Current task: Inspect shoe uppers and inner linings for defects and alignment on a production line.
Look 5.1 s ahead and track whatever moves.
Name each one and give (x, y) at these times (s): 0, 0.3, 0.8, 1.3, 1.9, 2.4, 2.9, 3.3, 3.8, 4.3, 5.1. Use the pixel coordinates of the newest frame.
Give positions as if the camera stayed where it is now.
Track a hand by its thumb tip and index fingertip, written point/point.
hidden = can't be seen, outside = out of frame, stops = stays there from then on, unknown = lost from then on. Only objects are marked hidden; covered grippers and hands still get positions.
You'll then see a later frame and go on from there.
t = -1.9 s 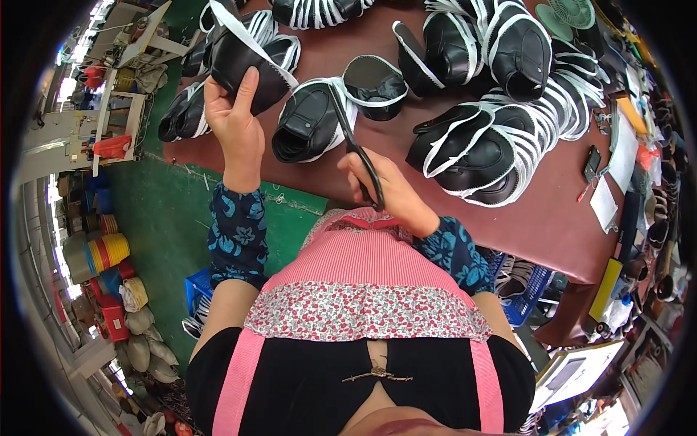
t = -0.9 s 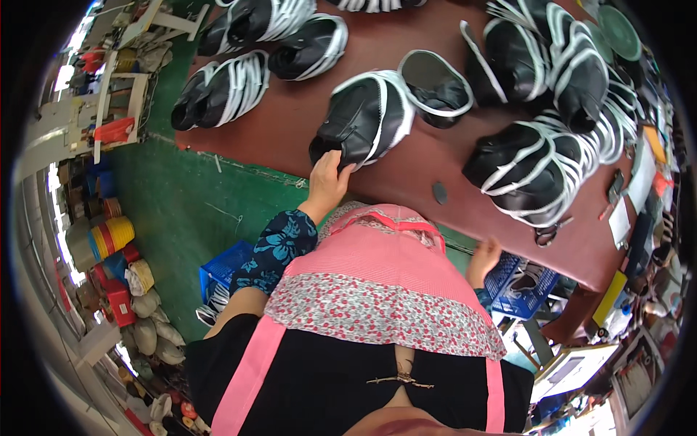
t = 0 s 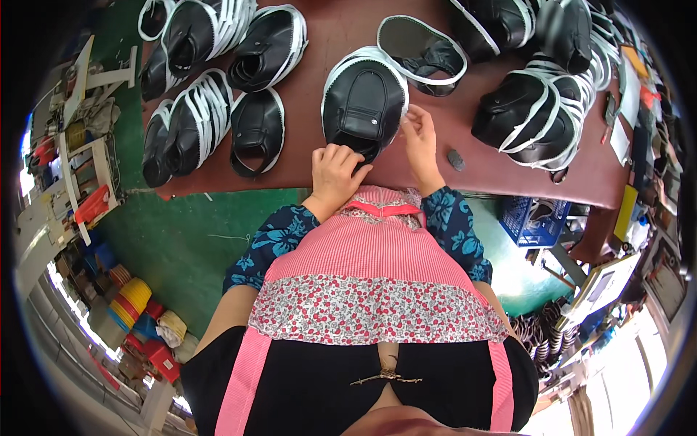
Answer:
small dark grey rubbing block: (455, 160) (455, 160) (455, 160) (455, 160) (454, 160) (454, 159) (418, 146) (381, 134) (386, 135) (414, 122) (365, 83)
bunch of black shoe uppers: (363, 106) (359, 111) (323, 148) (323, 129) (326, 132) (258, 49) stops
bunch of black shoe uppers: hidden hidden hidden hidden (361, 98) (361, 98) (364, 96) (365, 90) (367, 92) (299, 116) (314, 109)
left hand: (369, 167)/(362, 161) (368, 168)/(361, 163) (323, 168)/(329, 157) (330, 168)/(324, 157) (349, 158)/(341, 141) (251, 77)/(242, 67) (366, 106)/(370, 125) (367, 110)/(369, 129) (364, 108)/(368, 128) (293, 131)/(300, 121) (353, 111)/(351, 110)
right hand: (405, 118)/(408, 108) (402, 115)/(400, 110) (401, 110)/(402, 106) (397, 117)/(395, 116) (433, 136)/(447, 128) (441, 161)/(451, 153) (381, 110)/(393, 121) (379, 125)/(388, 139) (379, 127)/(389, 140) (399, 119)/(404, 120) (360, 83)/(370, 76)

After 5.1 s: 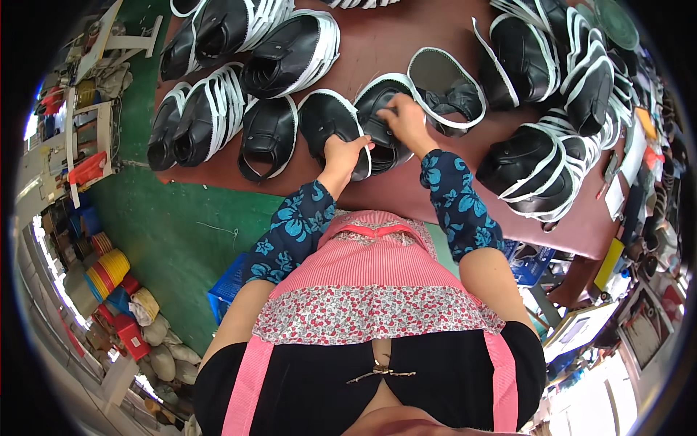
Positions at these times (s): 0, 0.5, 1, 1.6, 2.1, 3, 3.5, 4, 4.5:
small dark grey rubbing block: (386, 112) hidden hidden (420, 145) (430, 142) (430, 142) (422, 147) (426, 154) (432, 145)
bunch of black shoe uppers: (333, 131) (330, 131) (331, 132) (351, 150) (312, 147) (317, 140) (262, 69) (291, 50) (291, 50)
black shoe upper with white edging: hidden hidden hidden hidden hidden (381, 123) (381, 123) (381, 121) (339, 137)
left hand: (368, 137)/(366, 135) (367, 139)/(364, 139) (367, 140)/(364, 139) (377, 196)/(363, 185) (329, 181)/(327, 167) (328, 180)/(324, 166) (263, 127)/(259, 127) (362, 155)/(350, 151) (354, 175)/(351, 165)
right hand: (380, 111)/(391, 105) (376, 119)/(387, 111) (382, 117)/(393, 111) (413, 141)/(420, 142) (416, 135)/(420, 131) (415, 137)/(417, 131) (410, 142)/(411, 141) (410, 149)/(415, 145) (420, 139)/(421, 136)

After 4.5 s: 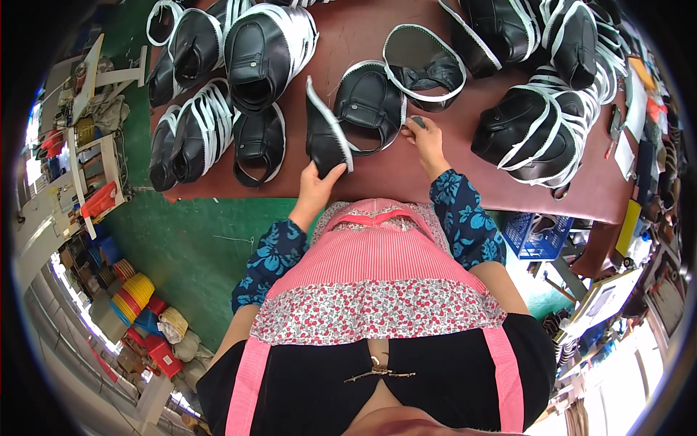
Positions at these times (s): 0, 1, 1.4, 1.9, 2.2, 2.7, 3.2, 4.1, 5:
small dark grey rubbing block: (417, 123) (413, 167) (403, 176) (371, 135) hidden hidden hidden (575, 151) hidden
black shoe upper with white edging: (326, 131) (256, 138) (253, 146) (253, 146) (253, 146) hidden hidden hidden hidden
black shoe upper with white edging: (424, 66) (388, 118) (372, 126) (378, 122) (371, 133) (248, 143) (256, 148) stops
nested stack of black shoe uppers: (528, 135) (528, 135) (528, 135) (528, 135) (528, 135) (528, 135) (528, 135) (535, 135) (511, 124)
left hand: (343, 166)/(339, 156) (268, 172)/(256, 160) (384, 181)/(379, 163) (356, 136)/(370, 139) (377, 160)/(377, 153) (261, 173)/(255, 171) (434, 166)/(433, 144) (493, 175)/(503, 155) (511, 196)/(506, 169)
right hand: (408, 119)/(409, 117) (415, 151)/(411, 151) (399, 166)/(395, 166) (369, 136)/(377, 139) (403, 147)/(408, 159) (419, 156)/(416, 167) (501, 180)/(492, 187) (585, 151)/(572, 136) (552, 123)/(539, 129)

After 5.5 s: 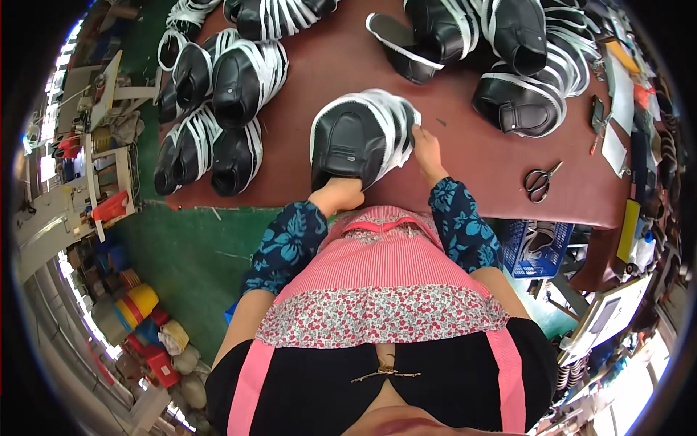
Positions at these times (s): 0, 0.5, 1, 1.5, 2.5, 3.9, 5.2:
small dark grey rubbing block: hidden (384, 141) (388, 124) (374, 114) (410, 152) (410, 157) (395, 168)
nested stack of black shoe uppers: (362, 137) (369, 129) (366, 129) (357, 134) (344, 146) stops
bunch of black shoe uppers: hidden hidden hidden hidden (297, 185) (322, 161) (339, 153)
left hand: (359, 194)/(352, 195) (395, 178)/(378, 179) (394, 175)/(380, 175) (393, 178)/(378, 182) (307, 190)/(301, 182) (344, 198)/(342, 190) (352, 203)/(340, 188)
right hand: (416, 125)/(412, 134) (378, 138)/(388, 138) (383, 127)/(393, 129) (370, 114)/(382, 117) (408, 147)/(403, 151) (403, 153)/(400, 159) (396, 158)/(386, 159)

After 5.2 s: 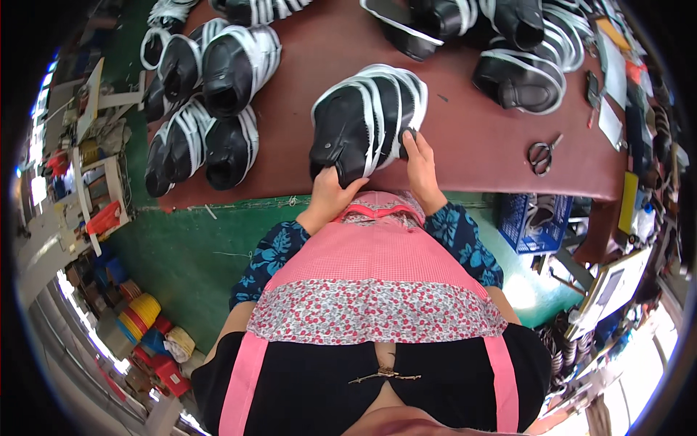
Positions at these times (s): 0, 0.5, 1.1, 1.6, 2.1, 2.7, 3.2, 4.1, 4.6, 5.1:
small dark grey rubbing block: (407, 143) (423, 145) (410, 112) (363, 126) (441, 114) (426, 121) (419, 127) (401, 142) (394, 158) (410, 129)
nested stack of black shoe uppers: (399, 107) (399, 107) (368, 103) (361, 96) (388, 92) (388, 92) (405, 100) stops
bunch of black shoe uppers: (346, 131) (304, 58) (314, 57) stops
bunch of black shoe uppers: hidden hidden hidden hidden (364, 122) (347, 137) (360, 113) stops
left hand: (364, 181)/(350, 165) (310, 82)/(299, 72) (405, 154)/(396, 141) (405, 144)/(409, 134) (381, 154)/(373, 157) (367, 168)/(362, 154) (383, 118)/(370, 106) stops
right hand: (408, 132)/(397, 135) (424, 137)/(413, 141) (397, 107)/(405, 109) (357, 128)/(367, 123) (439, 105)/(436, 117) (424, 114)/(421, 119) (408, 123)/(413, 130) (397, 135)/(397, 152) (388, 152)/(391, 165) (405, 126)/(409, 133)

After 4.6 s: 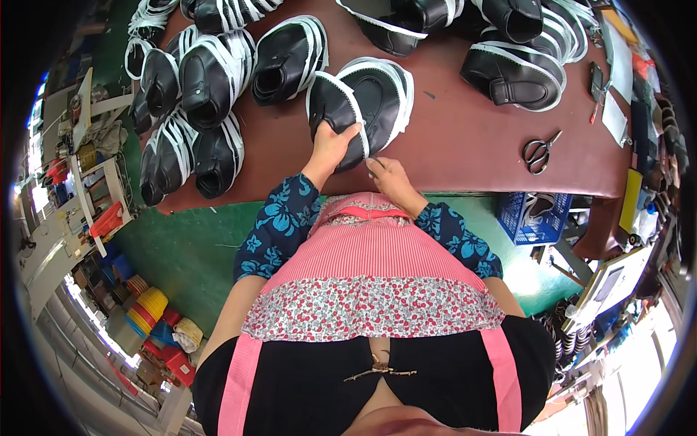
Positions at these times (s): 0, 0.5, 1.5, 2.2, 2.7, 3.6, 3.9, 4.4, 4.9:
small dark grey rubbing block: (374, 166) (390, 134) (413, 134) (376, 108) hidden hidden hidden (405, 117) (418, 130)
nested stack of black shoe uppers: (381, 100) (380, 102) (361, 113) (367, 104) (364, 101) (339, 91) (332, 90) (329, 106) (329, 106)
bunch of black shoe uppers: (334, 118) (334, 120) (280, 164) (315, 135) (318, 133) (315, 131) (314, 133) (346, 127) (278, 105)
left hand: (358, 128)/(349, 116) (357, 129)/(349, 117) (295, 190)/(288, 174) (347, 131)/(342, 128) (353, 131)/(343, 130) (351, 132)/(342, 134) (349, 132)/(342, 131) (355, 175)/(347, 155) (300, 156)/(283, 148)
right hand: (366, 160)/(371, 173) (384, 131)/(390, 137) (412, 123)/(403, 125) (369, 107)/(383, 108) (377, 99)/(389, 101) (370, 91)/(382, 89) (379, 77)/(390, 80) (403, 104)/(399, 116) (419, 112)/(411, 121)

